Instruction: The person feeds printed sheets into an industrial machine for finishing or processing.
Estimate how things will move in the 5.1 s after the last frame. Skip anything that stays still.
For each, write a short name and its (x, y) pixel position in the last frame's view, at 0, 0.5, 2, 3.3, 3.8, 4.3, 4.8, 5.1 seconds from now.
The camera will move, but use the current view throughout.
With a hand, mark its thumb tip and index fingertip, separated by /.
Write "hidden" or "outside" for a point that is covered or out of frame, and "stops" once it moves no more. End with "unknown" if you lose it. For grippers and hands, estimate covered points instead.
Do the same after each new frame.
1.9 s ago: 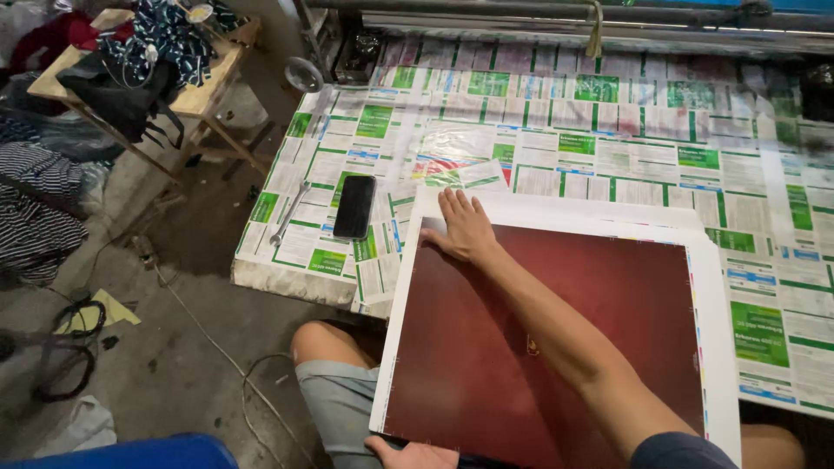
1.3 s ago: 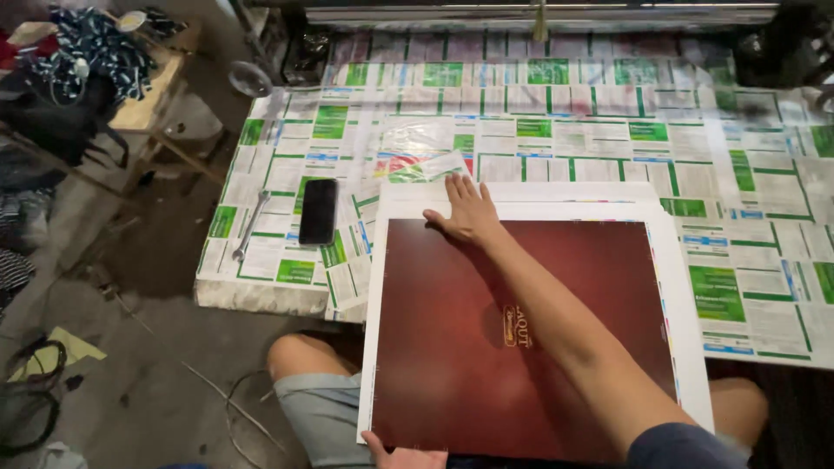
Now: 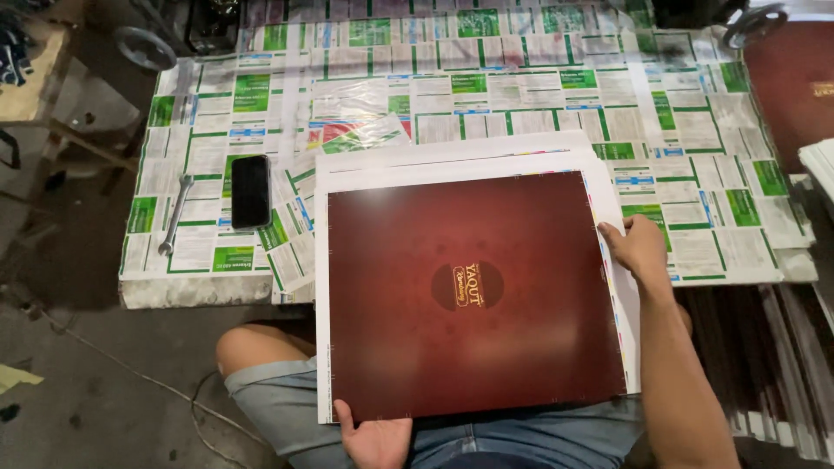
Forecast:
stack of maroon printed sheets: (472, 284) (472, 284) (464, 290) (476, 296) (465, 292) (472, 286) (461, 247) (440, 161)
left hand: (338, 401)/(359, 368) (345, 397)/(362, 367) (328, 413)/(342, 376) unknown
right hand: (602, 227)/(624, 229) (599, 225)/(618, 226) (447, 170)/(470, 137) (343, 198)/(360, 156) (605, 273)/(648, 265) (616, 307)/(607, 307) (610, 267)/(606, 274) (574, 182)/(587, 196)

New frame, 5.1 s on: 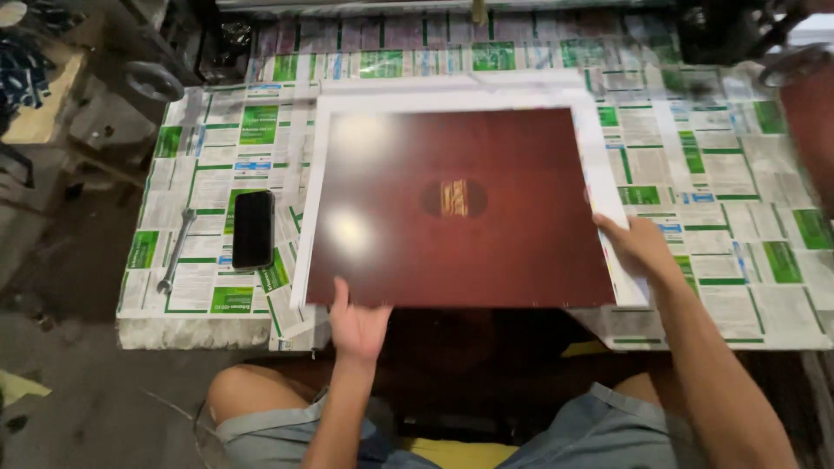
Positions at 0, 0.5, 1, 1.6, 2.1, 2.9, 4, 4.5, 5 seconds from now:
stack of maroon printed sheets: (456, 195) (453, 140) (457, 138) (453, 143) (453, 151) (454, 157) (458, 158) (457, 161) (455, 166)
left hand: (336, 284)/(359, 260) (349, 212)/(369, 197) (366, 225)/(382, 225) (356, 230)/(346, 241) (366, 162)/(329, 137) (318, 178)/(316, 166) (330, 186)/(324, 168) stops
right hand: (600, 220)/(613, 233) (579, 156)/(605, 166) (541, 176)/(572, 145) (548, 188)/(573, 147) (579, 153)/(606, 139) (457, 86)/(473, 65) (418, 70)/(444, 43) (417, 79)/(444, 50) (420, 86)/(445, 54)

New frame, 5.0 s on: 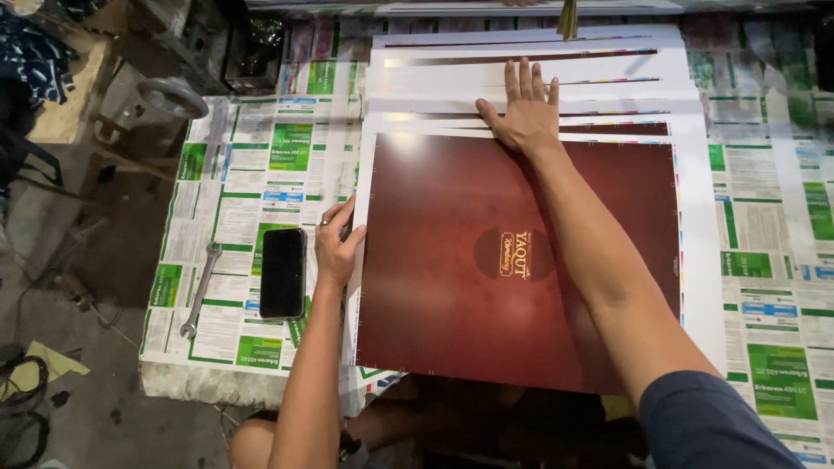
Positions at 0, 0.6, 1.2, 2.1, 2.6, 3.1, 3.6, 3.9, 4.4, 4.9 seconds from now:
stack of maroon printed sheets: (521, 221) (514, 248) (547, 368) stops
maroon printed sheet: hidden (510, 270) (540, 236) (537, 127) (534, 92) (534, 92) hidden hidden hidden hidden
maroon printed sheet: hidden hidden (526, 232) (526, 232) (526, 232) (525, 234) (527, 243) (526, 203) (522, 163) (540, 110)
left hand: (363, 227)/(353, 196) (354, 227)/(345, 190) (384, 360)/(363, 346) (420, 322)/(400, 290) (421, 325)/(401, 291) (447, 357)/(437, 308) (443, 359)/(447, 331) (442, 354)/(458, 332) (450, 357)/(462, 328) (453, 357)/(463, 326)
right hand: (479, 102)/(513, 59) (479, 381)/(496, 308) (583, 341)/(567, 306) (507, 238)/(530, 186) (503, 237)/(534, 181) (532, 352)/(516, 301) (548, 336)/(523, 300) (526, 332)/(528, 293) (504, 299)/(533, 246) (495, 236)/(532, 184)

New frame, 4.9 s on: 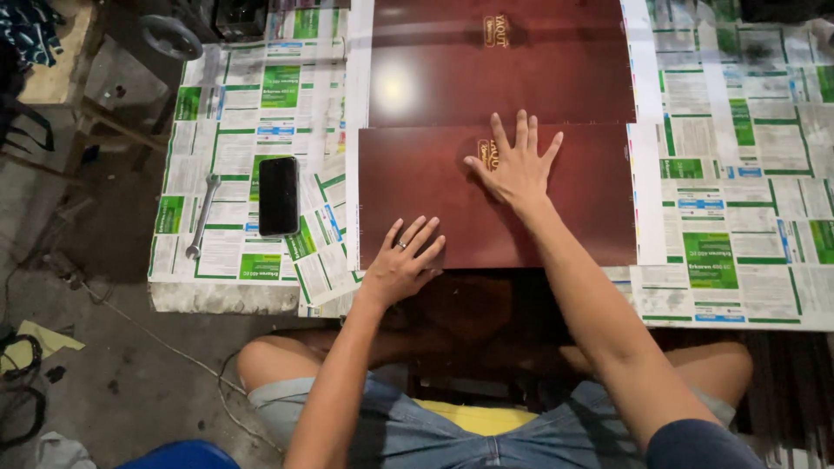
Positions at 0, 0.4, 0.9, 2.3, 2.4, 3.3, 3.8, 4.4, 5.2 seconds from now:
maroon printed sheet: (496, 31) outside (486, 12) hidden hidden hidden hidden hidden hidden
maroon printed sheet: (493, 163) (493, 163) (493, 163) (485, 121) (490, 98) outside outside hidden hidden
maroon printed sheet: hidden hidden hidden (495, 242) (495, 242) (495, 242) (498, 152) (491, 108) (492, 19)
right hand: (468, 161)/(498, 113) (470, 124)/(498, 76) (470, 259)/(489, 194) (487, 245)/(501, 197) (486, 224)/(502, 175) (486, 134)/(507, 81) (524, 238)/(504, 208) (493, 240)/(506, 193) (488, 147)/(507, 99)

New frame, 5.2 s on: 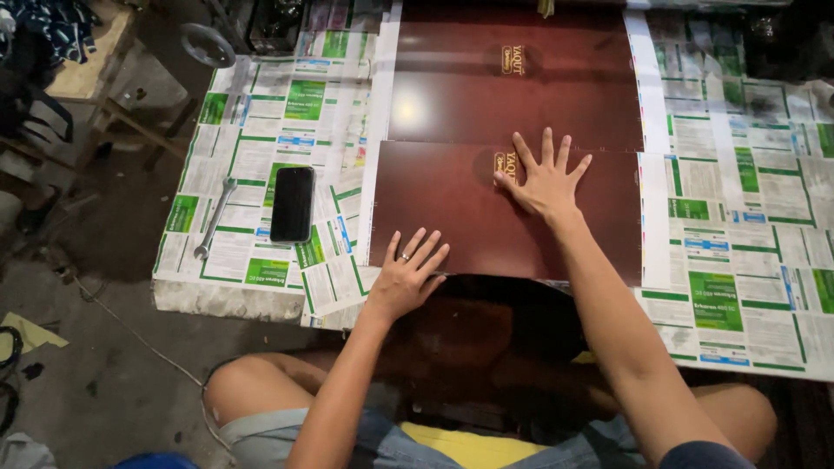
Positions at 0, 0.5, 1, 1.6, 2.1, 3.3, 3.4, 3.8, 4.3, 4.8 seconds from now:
maroon printed sheet: (513, 60) (513, 43) (518, 18) (518, 18) hidden hidden hidden hidden hidden hidden
maroon printed sheet: (507, 172) (507, 172) (507, 172) (513, 137) (508, 113) (516, 22) (517, 21) (517, 21) hidden hidden
maroon printed sheet: hidden hidden hidden (508, 172) (508, 172) (508, 172) (508, 172) (508, 172) (512, 164) (509, 134)
left hand: (441, 277)/(446, 246) (443, 279)/(446, 247) (444, 279)/(443, 251) (441, 289)/(461, 261) (440, 283)/(460, 259) (446, 277)/(443, 239) (446, 277)/(443, 241) (448, 272)/(447, 242) (449, 291)/(467, 262) (443, 286)/(462, 260)
right hand: (497, 177)/(518, 134) (496, 160)/(518, 117) (484, 268)/(500, 208) (542, 239)/(533, 208) (497, 242)/(519, 196) (494, 179)/(520, 131) (487, 222)/(513, 169) (518, 275)/(508, 236) (534, 267)/(516, 235) (496, 261)/(509, 220)

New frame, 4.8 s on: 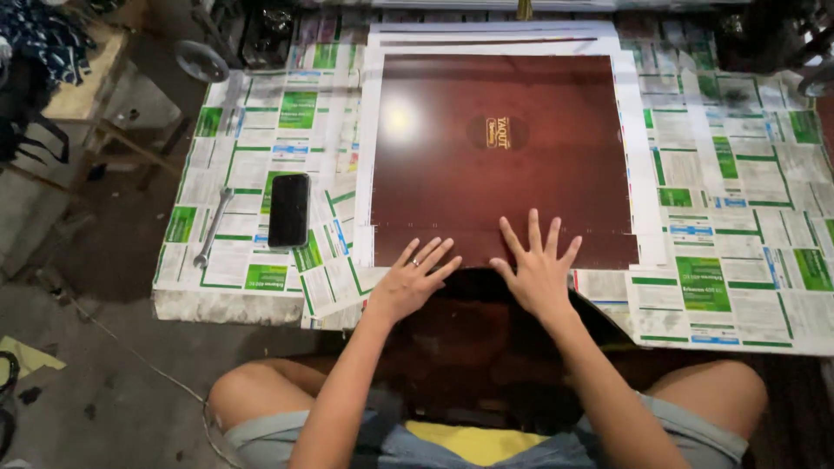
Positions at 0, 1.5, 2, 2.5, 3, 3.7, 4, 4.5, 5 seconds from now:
maroon printed sheet: (498, 133) (502, 33) (502, 33) hidden hidden hidden hidden hidden hidden
maroon printed sheet: (495, 249) (495, 249) (505, 156) (502, 131) (506, 80) (496, 49) (505, 22) (505, 22) hidden
maroon printed sheet: hidden hidden hidden (495, 168) (495, 168) (495, 168) (495, 168) (495, 168) (497, 147)
left hand: (441, 284)/(459, 257) (441, 276)/(443, 250) (434, 275)/(455, 261) (435, 278)/(456, 257) (436, 275)/(454, 255) (440, 276)/(450, 249) (441, 276)/(450, 251) (440, 275)/(450, 253) (442, 293)/(462, 262)
right hand: (492, 257)/(502, 216) (489, 246)/(508, 194) (532, 255)/(510, 223) (492, 259)/(508, 216) (493, 195)/(512, 152) (487, 155)/(507, 115) (487, 178)/(509, 133) (506, 274)/(495, 240) (540, 222)/(525, 205)

